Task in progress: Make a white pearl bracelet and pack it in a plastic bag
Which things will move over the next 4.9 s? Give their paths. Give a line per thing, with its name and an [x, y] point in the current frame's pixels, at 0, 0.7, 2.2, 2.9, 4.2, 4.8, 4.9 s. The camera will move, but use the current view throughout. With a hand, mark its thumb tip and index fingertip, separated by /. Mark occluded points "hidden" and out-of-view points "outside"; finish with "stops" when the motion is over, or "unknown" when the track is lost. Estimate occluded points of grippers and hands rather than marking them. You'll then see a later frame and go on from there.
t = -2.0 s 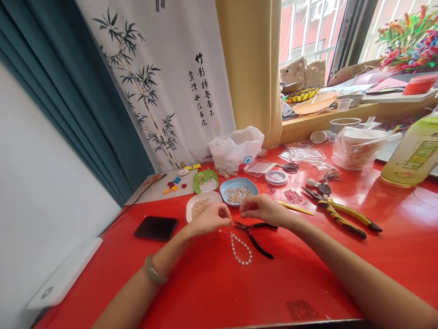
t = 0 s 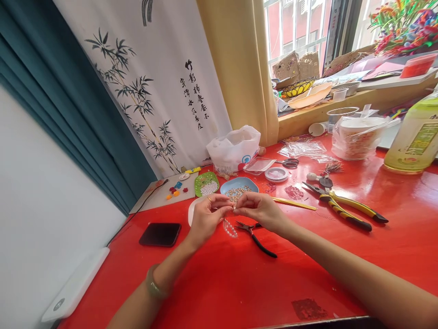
white pearl bracelet: [230, 227] [230, 229] [213, 223] [214, 221] [217, 213] [214, 228] [215, 229]
small black needle-nose pliers: [255, 232] [255, 232] [245, 221] [238, 204] [237, 203] [238, 211] [239, 212]
left hand: [231, 207]/[228, 201] [234, 210]/[236, 206] [206, 188]/[209, 190] [216, 195]/[218, 196] [219, 197]/[220, 201] [217, 192]/[217, 194] [218, 193]/[217, 194]
right hand: [234, 211]/[239, 211] [234, 209]/[238, 202] [253, 224]/[248, 224] [237, 216]/[235, 214] [245, 205]/[237, 196] [238, 205]/[232, 215] [238, 206]/[235, 216]

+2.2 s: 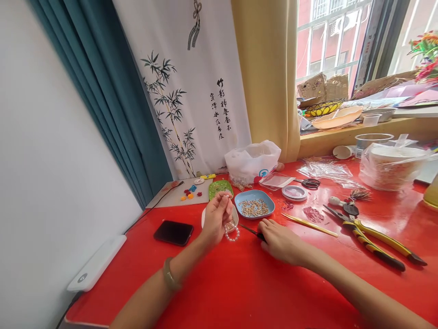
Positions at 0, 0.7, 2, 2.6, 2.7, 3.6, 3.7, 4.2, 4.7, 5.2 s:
white pearl bracelet: [231, 229] [232, 228] [234, 220] [231, 235] [231, 236] [232, 235] [231, 233] [228, 226] stops
small black needle-nose pliers: [259, 235] [257, 215] [254, 215] [257, 222] [258, 223] [253, 214] [258, 218] [259, 219] stops
left hand: [228, 195]/[230, 197] [236, 203]/[237, 205] [238, 205]/[238, 210] [237, 200]/[236, 202] [238, 201]/[236, 202] [238, 202]/[235, 206] [238, 202]/[236, 206] [236, 200]/[236, 201] stops
right hand: [267, 239]/[262, 238] [255, 226]/[253, 225] [263, 217]/[254, 208] [258, 216]/[251, 225] [259, 217]/[254, 226] [254, 220]/[258, 231] [253, 222]/[255, 229] [257, 219]/[254, 230] [258, 218]/[256, 232] [259, 218]/[260, 231]

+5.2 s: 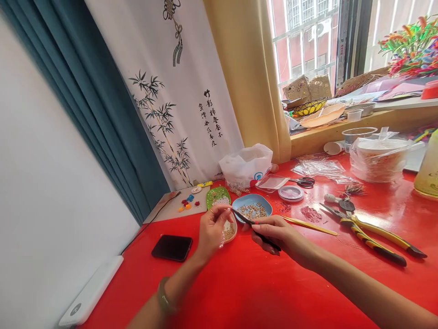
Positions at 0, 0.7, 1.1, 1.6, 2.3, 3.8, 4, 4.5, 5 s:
white pearl bracelet: [223, 235] [223, 236] [223, 236] [223, 236] [221, 231] [227, 225] [233, 233] [225, 229] [226, 231]
right hand: [252, 226]/[255, 239] [252, 226]/[256, 239] [253, 227]/[253, 238] [253, 228]/[254, 237] [252, 230]/[263, 239] [253, 231]/[256, 239] [252, 233]/[257, 239] [251, 234]/[250, 240] [256, 231]/[245, 226]

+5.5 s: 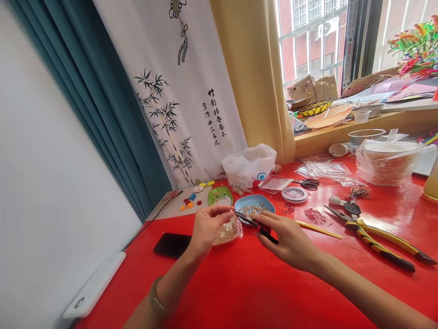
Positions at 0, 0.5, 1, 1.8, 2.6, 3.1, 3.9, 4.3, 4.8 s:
white pearl bracelet: [235, 228] [231, 244] [242, 236] [251, 239] [251, 235] [226, 227] [240, 227] [237, 223] [243, 228]
small black needle-nose pliers: [257, 225] [258, 225] [257, 226] [259, 220] [262, 217] [260, 225] stops
left hand: [235, 213]/[233, 209] [235, 213]/[234, 210] [238, 214]/[237, 213] [239, 215]/[237, 213] [246, 223]/[246, 228] [233, 212]/[234, 212] [234, 215]/[237, 212] [235, 215]/[237, 214] [238, 216]/[237, 216]
right hand: [260, 231]/[251, 227] [259, 230]/[252, 228] [260, 232]/[248, 232] [269, 232]/[255, 227] [268, 225]/[250, 219] [261, 233]/[251, 232] [262, 234]/[251, 231] [260, 236]/[263, 243] [262, 236]/[255, 242]

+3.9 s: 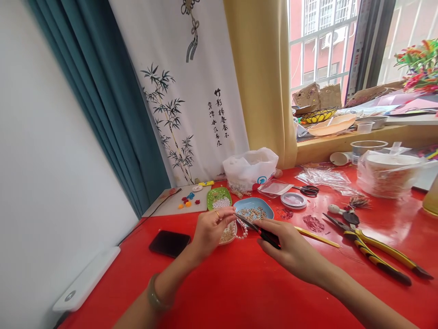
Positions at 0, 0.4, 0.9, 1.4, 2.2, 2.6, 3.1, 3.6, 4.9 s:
white pearl bracelet: [240, 229] [237, 225] [242, 231] [242, 232] [241, 239] [237, 228] [242, 232] [244, 236] [244, 235]
right hand: [262, 238]/[250, 234] [260, 240]/[262, 247] [262, 240]/[255, 245] [263, 240]/[251, 239] [263, 240]/[255, 243] [268, 233]/[251, 222] [266, 231]/[252, 220] [265, 232]/[252, 224] [270, 232]/[254, 226]

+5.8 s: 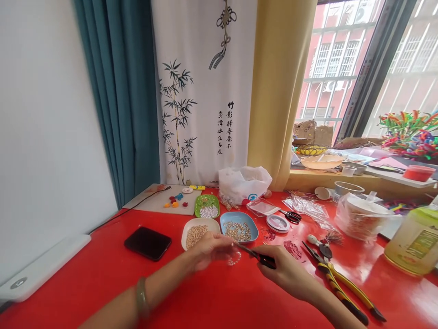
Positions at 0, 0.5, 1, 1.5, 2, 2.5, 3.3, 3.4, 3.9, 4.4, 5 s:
white pearl bracelet: [234, 257] [233, 264] [235, 261] [236, 265] [231, 268] [230, 276] [225, 271] [225, 273] [225, 272] [228, 280] [228, 281]
small black needle-nose pliers: [258, 255] [250, 263] [252, 265] [253, 269] [251, 274] [254, 278] stops
left hand: [233, 241]/[236, 244] [226, 252]/[227, 250] [228, 256]/[225, 251] [230, 259]/[229, 255] [227, 260]/[228, 255] [227, 263]/[227, 257] [229, 268]/[229, 261] [229, 268]/[229, 260] [228, 267]/[229, 260] [227, 266]/[223, 263] [228, 266]/[223, 262]
right hand: [265, 266]/[252, 268] [254, 276]/[243, 279] [258, 280]/[248, 283] [257, 283]/[247, 287] [254, 284]/[240, 279] [259, 287]/[245, 280] [255, 290]/[242, 287] [255, 290]/[242, 288] [255, 291]/[243, 291] [253, 287]/[245, 290] [254, 287]/[245, 288]

